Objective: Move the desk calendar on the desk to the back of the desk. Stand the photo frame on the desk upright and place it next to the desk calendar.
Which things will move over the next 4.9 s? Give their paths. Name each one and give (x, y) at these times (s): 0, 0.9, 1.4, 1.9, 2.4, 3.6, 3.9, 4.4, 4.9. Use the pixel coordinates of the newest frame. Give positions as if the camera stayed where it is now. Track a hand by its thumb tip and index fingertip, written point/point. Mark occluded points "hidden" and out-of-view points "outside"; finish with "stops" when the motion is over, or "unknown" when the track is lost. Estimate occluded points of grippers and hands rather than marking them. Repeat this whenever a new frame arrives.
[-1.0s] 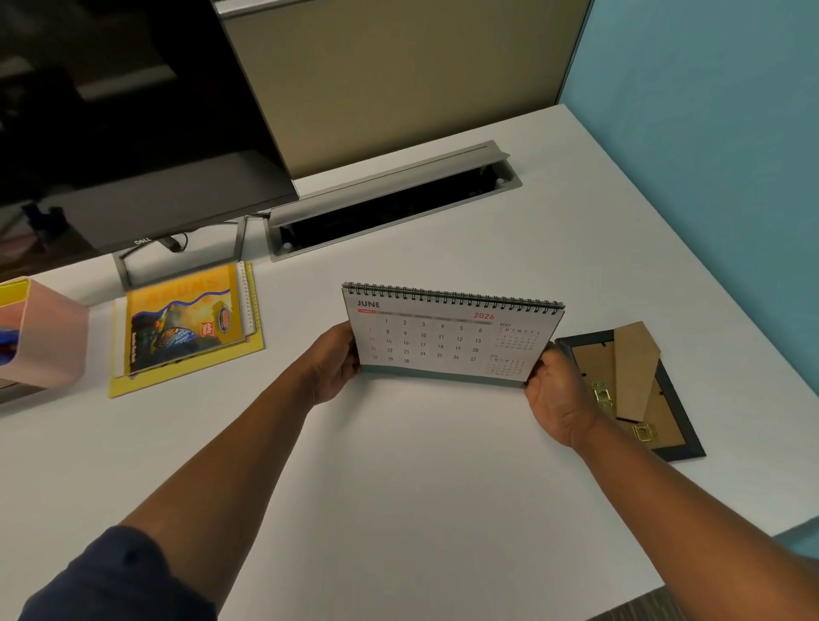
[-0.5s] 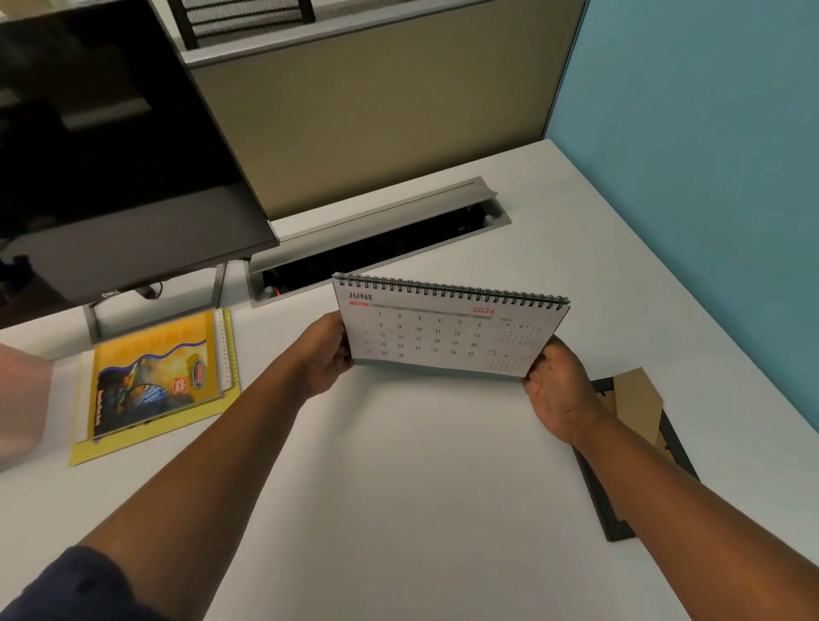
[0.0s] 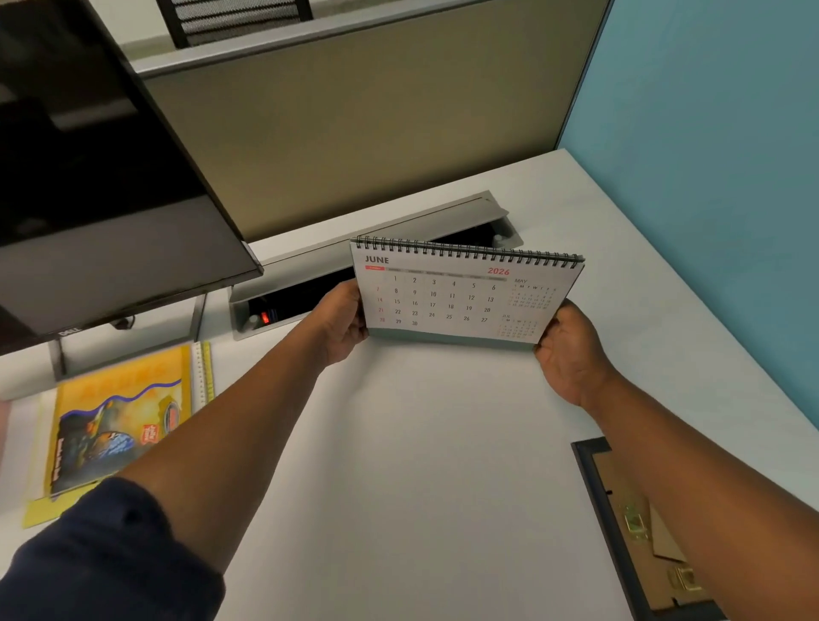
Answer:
spiral-bound desk calendar: (461, 294) (448, 267) (442, 260) (441, 262) (442, 263) (433, 263) stops
black photo frame: (663, 528) (663, 528) (663, 528) (663, 528) (663, 528) (665, 532) (659, 538) (661, 537) (675, 552)
left hand: (372, 287)/(394, 282) (362, 270)/(383, 263) (356, 266)/(378, 259) (353, 276)/(373, 269) (344, 291)/(367, 284) (605, 529)/(596, 507) (641, 557)/(627, 502) (669, 573)/(656, 518) (684, 542)/(662, 531)
right hand: (542, 305)/(522, 287) (524, 281)/(507, 269) (520, 274)/(499, 265) (523, 278)/(502, 275) (533, 290)/(515, 286) (695, 542)/(705, 522) (688, 555)/(693, 518) (691, 554)/(693, 515) (727, 546)/(712, 559)

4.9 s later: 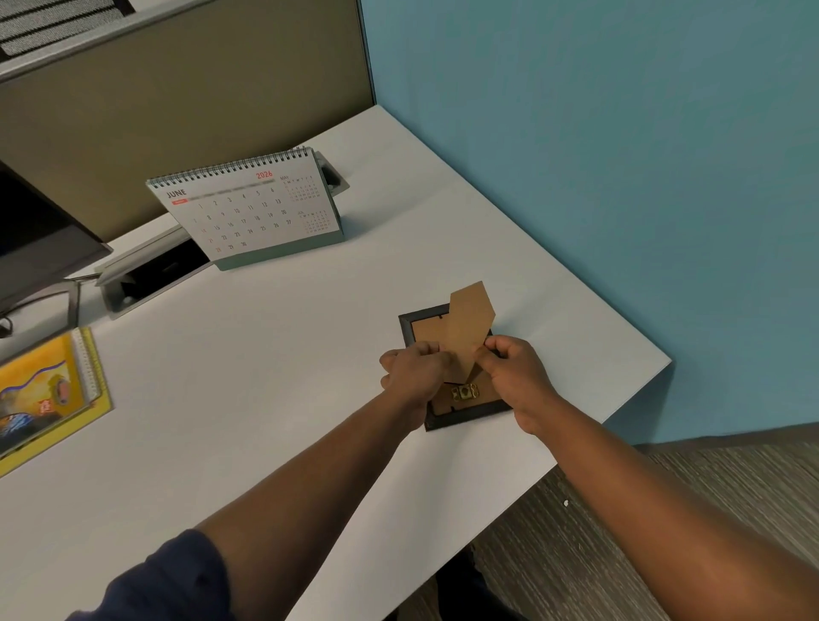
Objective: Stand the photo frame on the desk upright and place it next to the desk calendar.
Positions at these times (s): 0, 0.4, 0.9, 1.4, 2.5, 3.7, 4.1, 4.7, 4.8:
black photo frame: (454, 364) (457, 357) (430, 328) (416, 325) (412, 196) (420, 180) stops
left hand: (454, 353)/(448, 355) (441, 328)/(443, 340) (397, 281)/(416, 305) (378, 243)/(411, 299) (429, 255)/(365, 197) (438, 225)/(370, 189) stops
right hand: (475, 345)/(469, 357) (469, 317)/(462, 326) (488, 312)/(462, 289) (431, 328)/(421, 294) (427, 205)/(418, 182) (434, 198)/(429, 175) (431, 204)/(428, 181) stops

